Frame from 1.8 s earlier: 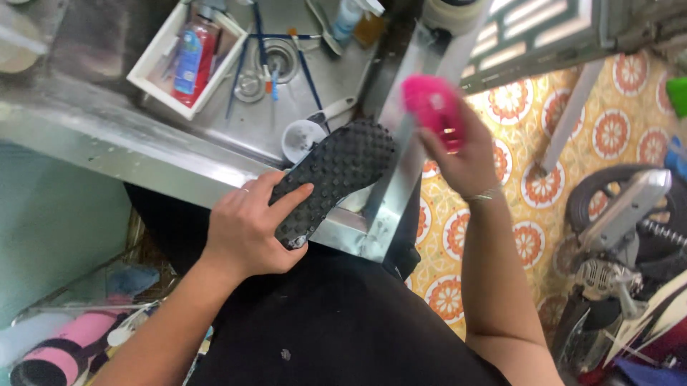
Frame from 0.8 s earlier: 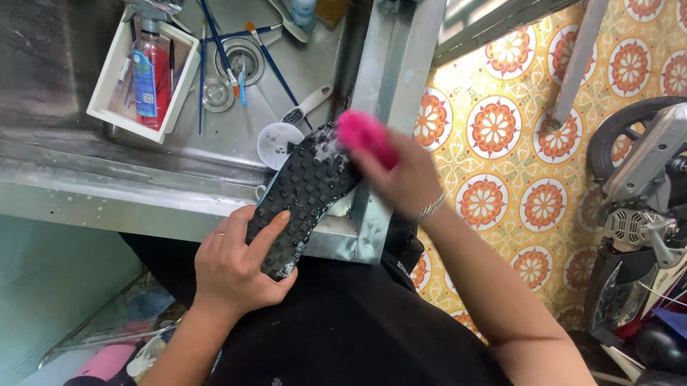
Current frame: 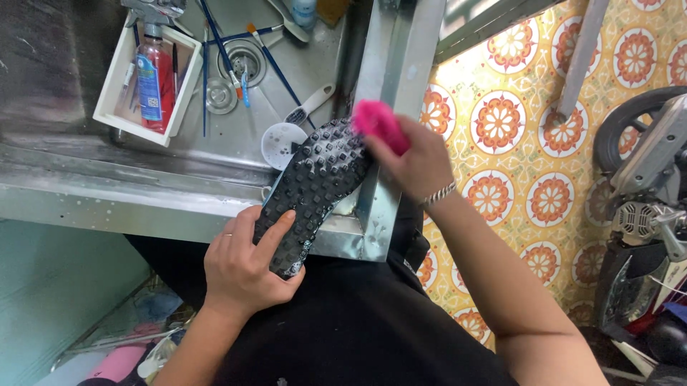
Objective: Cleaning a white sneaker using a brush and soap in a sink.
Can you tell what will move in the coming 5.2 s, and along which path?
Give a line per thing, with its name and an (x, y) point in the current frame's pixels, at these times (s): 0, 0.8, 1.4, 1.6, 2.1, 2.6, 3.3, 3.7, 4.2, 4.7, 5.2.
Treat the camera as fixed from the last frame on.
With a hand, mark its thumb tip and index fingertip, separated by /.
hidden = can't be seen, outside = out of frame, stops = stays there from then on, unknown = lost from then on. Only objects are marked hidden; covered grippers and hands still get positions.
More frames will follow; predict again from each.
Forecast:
white sneaker with blue swoosh and black sole: (311, 193) (311, 194) (313, 195) (312, 195) (310, 192) (307, 199) (310, 183) (305, 203) (303, 200) (305, 201) (301, 218)
pink scrub brush: (380, 127) (357, 178) (366, 179) (353, 194) (357, 167) (350, 142) (295, 208) (321, 176) (336, 144) (337, 147) (303, 193)
left hand: (295, 261)/(291, 211) (295, 262)/(289, 211) (297, 264)/(288, 213) (296, 263)/(289, 213) (295, 264)/(289, 214) (297, 266)/(300, 226) stops
right hand: (357, 151)/(372, 128) (356, 195)/(371, 171) (359, 200)/(368, 175) (351, 207)/(363, 188) (342, 205)/(356, 179) (334, 174)/(345, 151) (311, 197)/(321, 170) (325, 194)/(326, 168) (330, 175)/(341, 156) (343, 177)/(341, 148) (319, 210)/(305, 180)

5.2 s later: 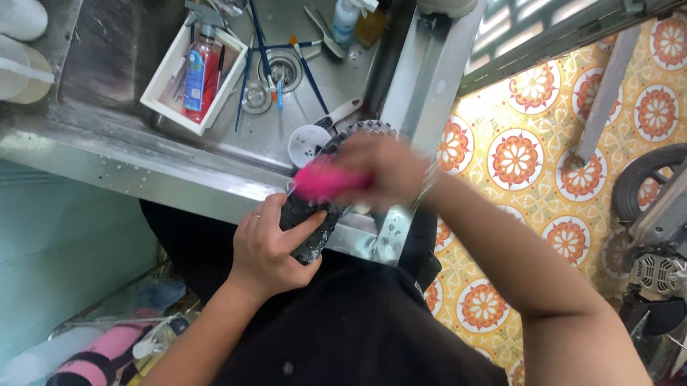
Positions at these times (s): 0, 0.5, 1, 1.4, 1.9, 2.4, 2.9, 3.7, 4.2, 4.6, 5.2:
white sneaker with blue swoosh and black sole: (325, 204) (328, 186) (224, 156) (219, 155) (290, 176) (317, 209) (333, 189) (331, 185) (324, 191) (313, 192) (312, 211)
pink scrub brush: (331, 181) (367, 141) (307, 138) (301, 154) (392, 103) (330, 175) (385, 115) (392, 129) (348, 185) (348, 172) (341, 166)
left hand: (314, 252)/(322, 211) (313, 252)/(320, 211) (241, 217)/(215, 187) (241, 219)/(183, 187) (281, 241)/(242, 202) (314, 250)/(291, 212) (316, 251)/(285, 221) (316, 246)/(282, 215) (315, 245)/(285, 212) (312, 246)/(264, 189) (318, 252)/(277, 187)
right hand: (343, 199)/(334, 168) (374, 165)/(371, 144) (308, 151)/(313, 126) (301, 160)/(307, 153) (396, 135)/(416, 85) (319, 191)/(338, 158) (373, 131)/(390, 107) (369, 144)/(394, 119) (342, 185)/(361, 168) (338, 175)/(357, 162) (325, 172)/(353, 145)

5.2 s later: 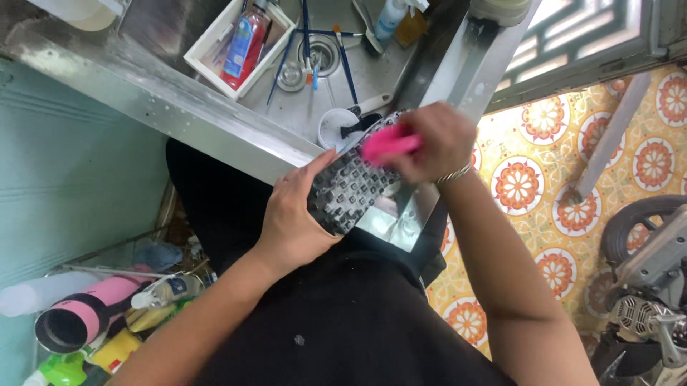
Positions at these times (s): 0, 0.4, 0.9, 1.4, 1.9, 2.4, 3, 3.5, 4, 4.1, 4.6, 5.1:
white sneaker with blue swoosh and black sole: (356, 180) (363, 182) (380, 140) (370, 141) (363, 186) (368, 160) (376, 168) (372, 172) (374, 167) (377, 167) (371, 171) (369, 167)
pink scrub brush: (390, 145) (393, 142) (335, 193) (337, 196) (376, 143) (339, 217) (369, 212) (387, 200) (376, 200) (355, 227) (407, 174) (367, 192)
left hand: (352, 221)/(332, 150) (359, 224)/(320, 143) (360, 223)/(329, 154) (369, 218)/(345, 134) (366, 220)/(347, 142) (359, 224)/(332, 151) (361, 221)/(334, 154) (364, 224)/(335, 156) (367, 226)/(334, 157) (368, 226)/(333, 159) (357, 223)/(333, 158) (350, 226)/(332, 163)
right hand: (374, 148)/(404, 128) (379, 143)/(404, 124) (330, 193)/(345, 156) (321, 198)/(355, 152) (356, 158)/(390, 110) (328, 218)/(351, 187) (375, 204)/(382, 183) (384, 201)/(394, 175) (364, 199)/(386, 175) (344, 223)/(366, 195) (387, 174)/(417, 155) (363, 178)/(379, 166)

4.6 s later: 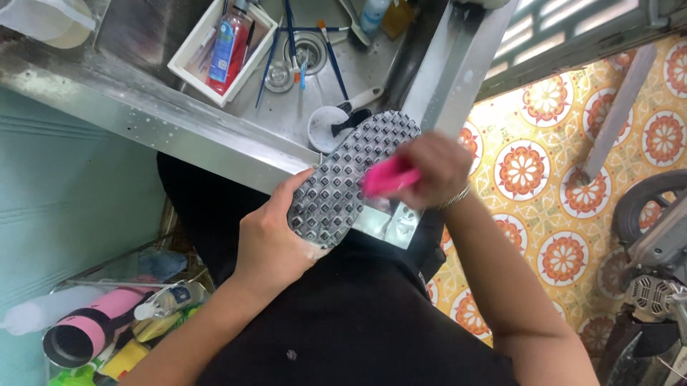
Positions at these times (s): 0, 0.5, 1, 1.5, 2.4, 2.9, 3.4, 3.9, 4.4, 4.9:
white sneaker with blue swoosh and black sole: (350, 179) (349, 173) (349, 166) (347, 187) (331, 190) (332, 189) (341, 178) (305, 167) (246, 145) (246, 145)
pink scrub brush: (390, 178) (348, 200) (342, 203) (391, 139) (353, 151) (364, 162) (397, 118) (419, 100) (327, 135) (342, 114)
left hand: (339, 233)/(309, 168) (334, 236)/(309, 172) (332, 227)/(314, 172) (333, 230)/(315, 170) (329, 225)/(305, 170) (321, 229)/(298, 176) (320, 228)/(295, 175) (285, 224)/(246, 169) (257, 204)/(194, 166) (256, 203)/(196, 163)
right hand: (369, 179)/(399, 158) (344, 186)/(359, 172) (326, 200)/(349, 173) (372, 152)/(398, 121) (338, 150)/(366, 132) (349, 167)/(369, 138) (381, 132)/(400, 113) (411, 94)/(434, 75) (340, 153)/(347, 139) (342, 130)/(352, 107)

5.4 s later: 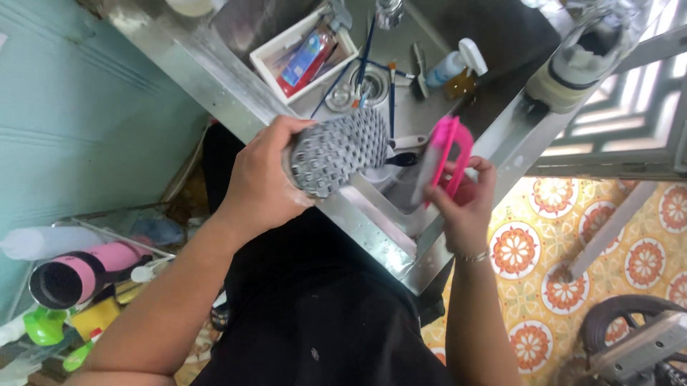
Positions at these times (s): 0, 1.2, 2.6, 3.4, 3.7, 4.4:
white sneaker with blue swoosh and black sole: (337, 152) (441, 211) (318, 142) (354, 141) stops
pink scrub brush: (443, 161) (528, 201) (376, 152) (373, 194) (370, 194) (383, 174)
left hand: (334, 190)/(307, 125) (424, 228)/(471, 178) (317, 230)/(315, 174) (337, 199)/(359, 143) (335, 198)/(354, 136) (330, 205)/(352, 134)
right hand: (434, 184)/(459, 163) (492, 206)/(544, 180) (370, 173)/(387, 155) (361, 211)/(372, 182) (358, 213)/(369, 184) (375, 190)/(383, 166)

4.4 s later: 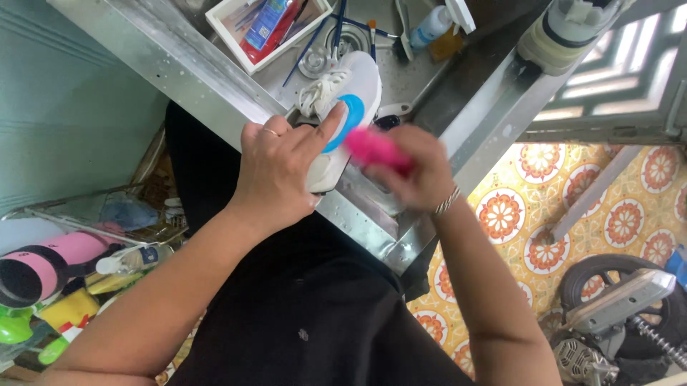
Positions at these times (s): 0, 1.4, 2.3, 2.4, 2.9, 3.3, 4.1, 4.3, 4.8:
white sneaker with blue swoosh and black sole: (343, 116) (319, 105) (272, 94) (280, 89) (266, 85) (261, 87) (262, 91) (259, 88) (274, 98)
pink scrub brush: (377, 150) (376, 180) (361, 195) (356, 146) (342, 126) (345, 135) (349, 161) (336, 129) (335, 78)
left hand: (318, 187)/(341, 106) (347, 176)/(360, 118) (344, 193)/(330, 151) (342, 198)/(336, 157) (341, 197)/(329, 157) (339, 193)/(328, 156) (337, 194)/(327, 158) (338, 196)/(324, 159) (325, 202)/(317, 170)
right hand: (369, 169)/(377, 141) (358, 193)/(381, 179) (357, 190)/(364, 167) (357, 164)/(366, 141) (348, 133)/(354, 120) (353, 142)/(358, 126) (357, 174)/(360, 149) (351, 151)/(356, 121) (355, 94)/(357, 64)

